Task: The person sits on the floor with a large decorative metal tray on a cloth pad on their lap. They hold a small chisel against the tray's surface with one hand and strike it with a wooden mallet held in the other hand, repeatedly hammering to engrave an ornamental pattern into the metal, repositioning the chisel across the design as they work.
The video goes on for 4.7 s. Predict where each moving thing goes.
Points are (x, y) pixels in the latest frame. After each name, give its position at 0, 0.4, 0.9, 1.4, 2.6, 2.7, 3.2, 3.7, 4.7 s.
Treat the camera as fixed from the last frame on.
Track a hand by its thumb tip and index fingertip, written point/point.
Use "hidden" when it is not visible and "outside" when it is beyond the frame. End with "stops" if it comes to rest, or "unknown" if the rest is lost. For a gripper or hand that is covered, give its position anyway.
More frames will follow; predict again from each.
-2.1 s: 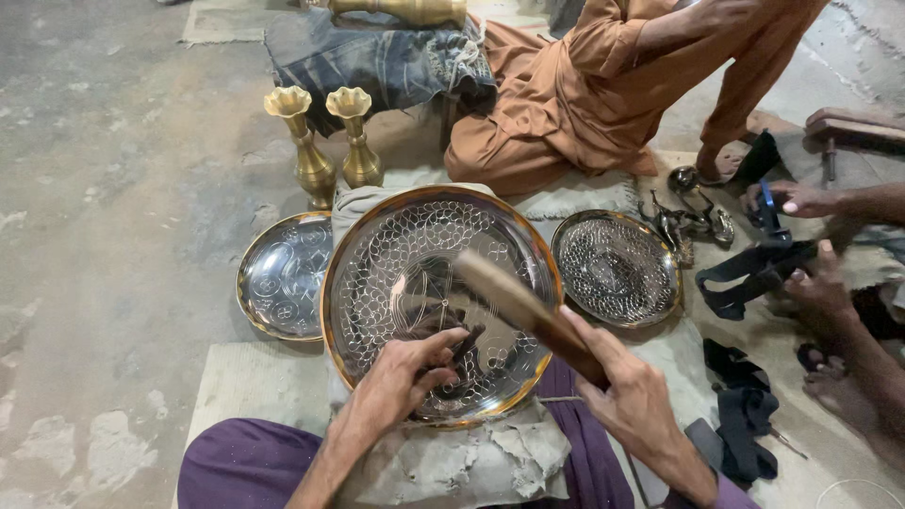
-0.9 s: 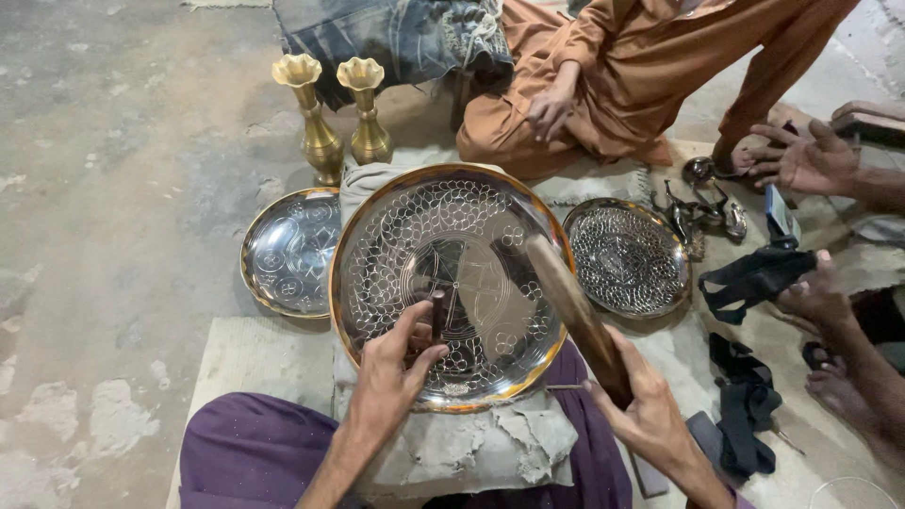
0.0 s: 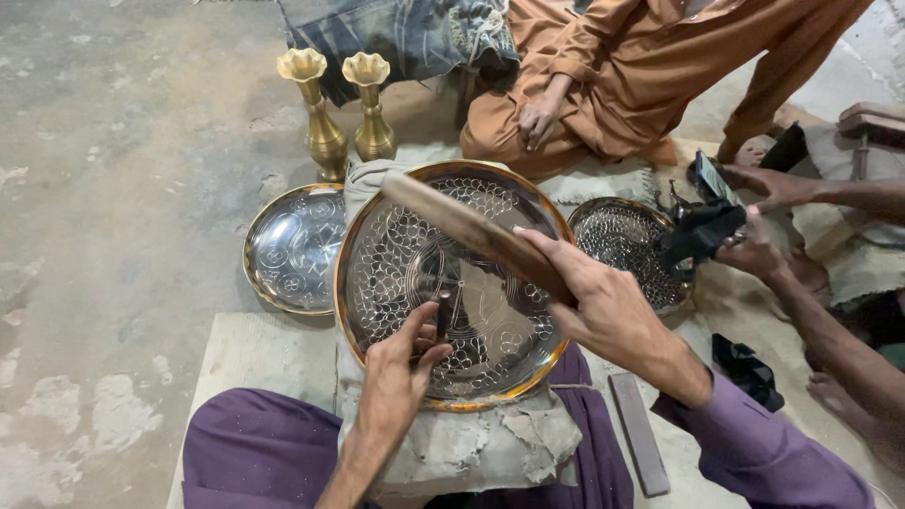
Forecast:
wooden stick mallet: (488, 242) (489, 282) (481, 278) (499, 285) (624, 361) (582, 374) (564, 367) (572, 313) (490, 287)
small dark chisel: (443, 318) (431, 321) (425, 328) (423, 331) (496, 363) (496, 363) (491, 352) (448, 325) (435, 328)
left hand: (435, 348)/(436, 303) (439, 349)/(429, 310) (441, 349)/(423, 310) (438, 347)/(424, 316) (472, 380)/(508, 350) (474, 380)/(509, 353) (468, 376)/(502, 335) (452, 355)/(443, 312) (447, 356)/(429, 315)
right hand: (558, 300)/(522, 218) (541, 298)/(486, 247) (535, 291)/(479, 246) (549, 305)/(507, 256) (590, 393)/(606, 371) (581, 410)/(592, 379) (589, 416)/(594, 378) (588, 379)/(597, 317) (550, 314)/(492, 254)

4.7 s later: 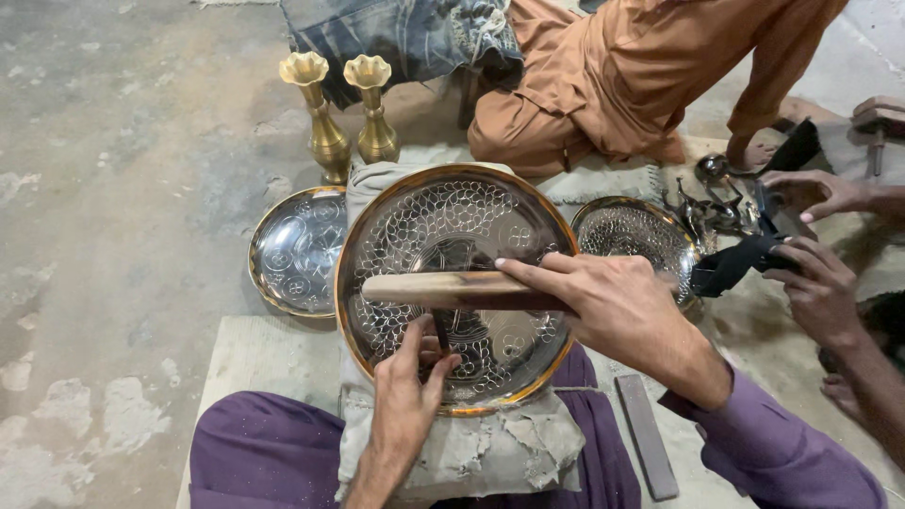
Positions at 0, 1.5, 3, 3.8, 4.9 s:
wooden stick mallet: (495, 290) (585, 369) (464, 262) (594, 378) (561, 336)
small dark chisel: (440, 331) (475, 339) (431, 339) (502, 369) (464, 336)
left hand: (452, 358)/(433, 318) (456, 363)/(484, 317) (451, 363)/(428, 328) (478, 387)/(516, 358) (462, 363)/(462, 319)
right hand: (556, 317)/(496, 256) (615, 430)/(623, 373) (550, 312)/(500, 239) (610, 427)/(610, 391) (619, 388)/(610, 335)

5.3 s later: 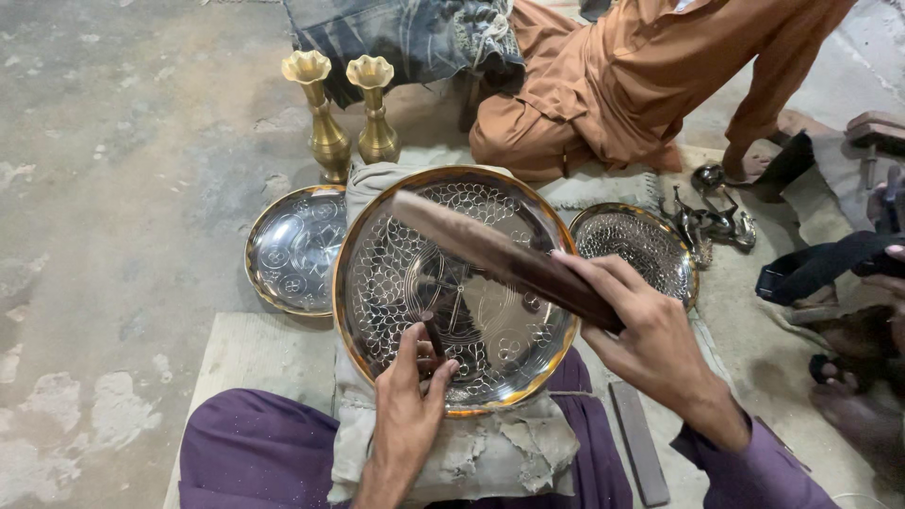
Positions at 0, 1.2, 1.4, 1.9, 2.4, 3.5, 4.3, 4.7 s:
wooden stick mallet: (512, 263) (539, 316) (553, 337) (578, 384) (614, 388) (608, 337) (519, 306) (518, 292)
small dark chisel: (434, 338) (480, 339) (489, 343) (491, 369) (502, 350) (497, 352) (472, 337) (450, 334)
left hand: (452, 363)/(432, 325) (466, 372)/(475, 330) (472, 375)/(485, 331) (471, 394)/(508, 357) (481, 378)/(505, 336) (471, 378)/(495, 333) (466, 367)/(467, 323) (456, 366)/(445, 323)
right hand: (583, 319)/(559, 249) (612, 362)/(582, 299) (616, 393)/(600, 332) (609, 436)/(618, 398) (612, 453)/(643, 404) (604, 401)/(620, 355) (598, 367)/(561, 294) (592, 342)/(561, 273)

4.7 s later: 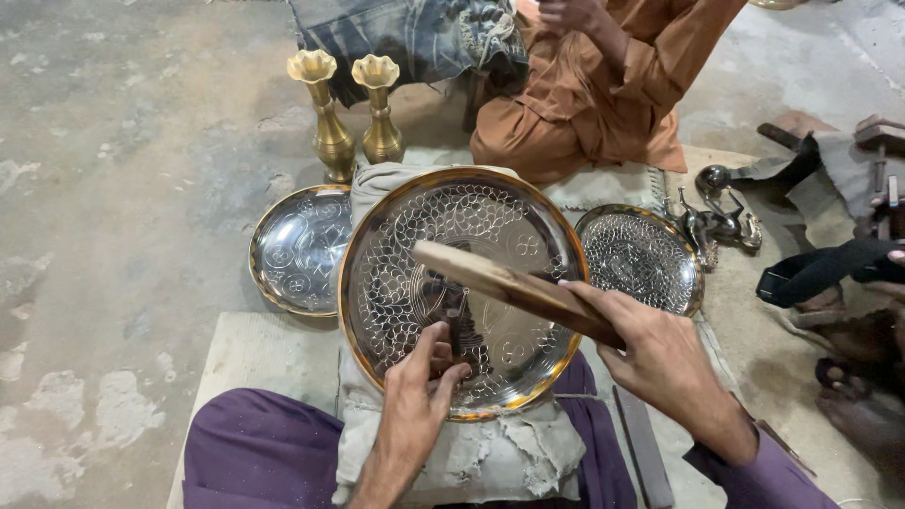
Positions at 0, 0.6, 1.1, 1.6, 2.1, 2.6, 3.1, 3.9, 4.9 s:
wooden stick mallet: (523, 293) (473, 294) (496, 283) (574, 319) (632, 378) (658, 434) (632, 381) (643, 379) (505, 285)
small dark chisel: (454, 335) (445, 340) (461, 338) (493, 345) (508, 363) (502, 385) (513, 352) (506, 359) (451, 337)
left hand: (460, 367)/(449, 324) (461, 366)/(445, 332) (464, 369)/(454, 326) (479, 373)/(491, 333) (465, 391)/(510, 349) (480, 394)/(513, 370) (490, 377)/(516, 339) (488, 378)/(513, 341) (460, 359)/(448, 319)
right hand: (597, 343)/(566, 274) (561, 314)/(502, 252) (595, 314)/(551, 257) (623, 388)/(620, 329) (614, 424)/(627, 399) (618, 452)/(644, 425) (630, 441)/(644, 405) (615, 421)/(631, 393) (593, 318)/(548, 257)

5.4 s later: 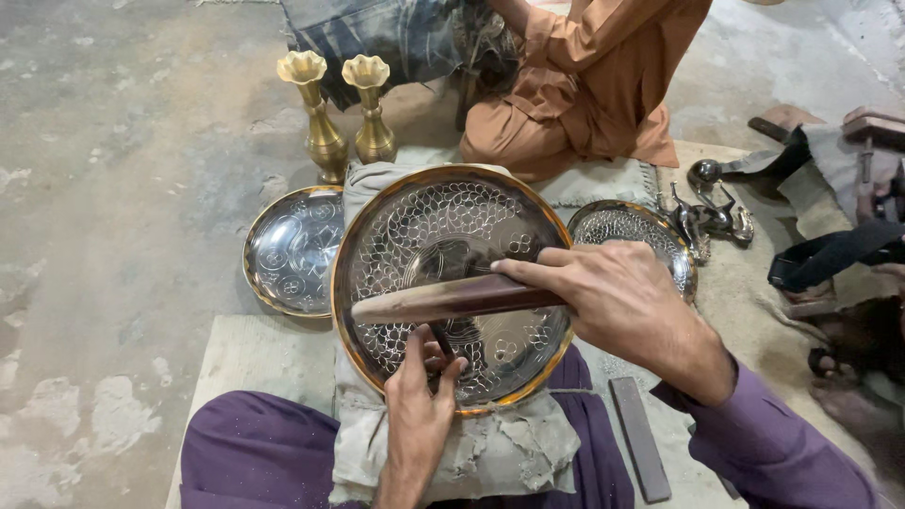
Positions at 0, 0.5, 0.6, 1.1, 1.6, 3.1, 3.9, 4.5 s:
wooden stick mallet: (474, 296) (489, 291) (483, 262) (551, 288) (615, 332) (690, 429) (616, 381) (591, 331)
small dark chisel: (441, 339) (452, 335) (456, 335) (486, 336) (505, 353) (478, 321) (508, 367) (506, 345)
left hand: (459, 361)/(434, 324) (462, 361)/(443, 319) (466, 359)/(448, 317) (473, 368)/(479, 322) (468, 389)/(506, 338) (474, 357)/(478, 311) (487, 381)/(523, 354) (481, 369)/(504, 327)
right hand: (559, 299)/(500, 256) (574, 299)/(528, 261) (572, 296)/(540, 242) (608, 348)/(600, 292) (609, 389)/(613, 364) (584, 436)/(601, 412) (599, 407)/(616, 378) (620, 385)/(631, 347)

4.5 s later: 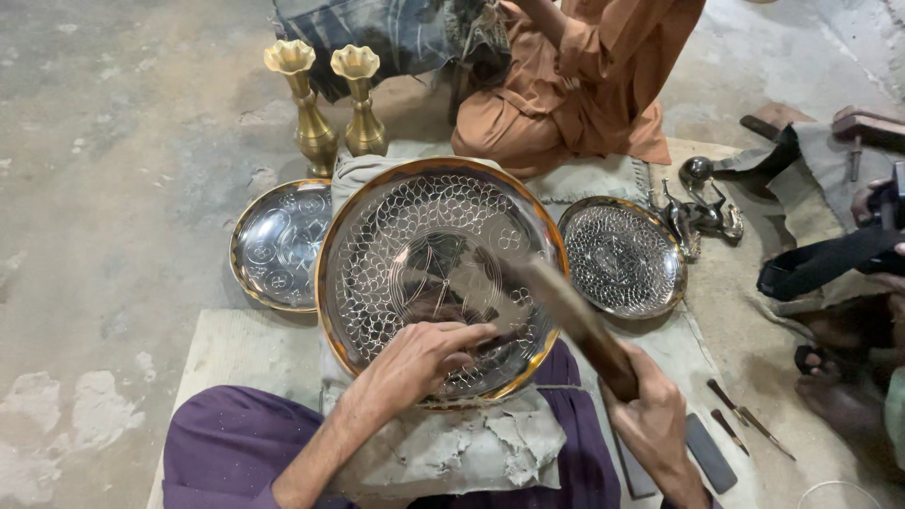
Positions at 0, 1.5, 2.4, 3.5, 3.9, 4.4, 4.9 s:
wooden stick mallet: (581, 328) (452, 219) (496, 284) (555, 291) (567, 302) (588, 317) (579, 350)
small dark chisel: (495, 341) (428, 330) (452, 322) (482, 329) (486, 335) (492, 340) (481, 333)
left hand: (470, 365)/(493, 324) (447, 352)/(424, 321) (452, 347)/(447, 307) (469, 359)/(481, 317) (469, 366)/(488, 320) (470, 370)/(493, 324) (464, 357)/(486, 312)
right hand: (608, 382)/(620, 344) (551, 284)/(515, 205) (572, 304)/(532, 254) (609, 360)/(591, 306) (600, 358)/(603, 312) (597, 371)/(604, 331) (606, 408)/(606, 371)

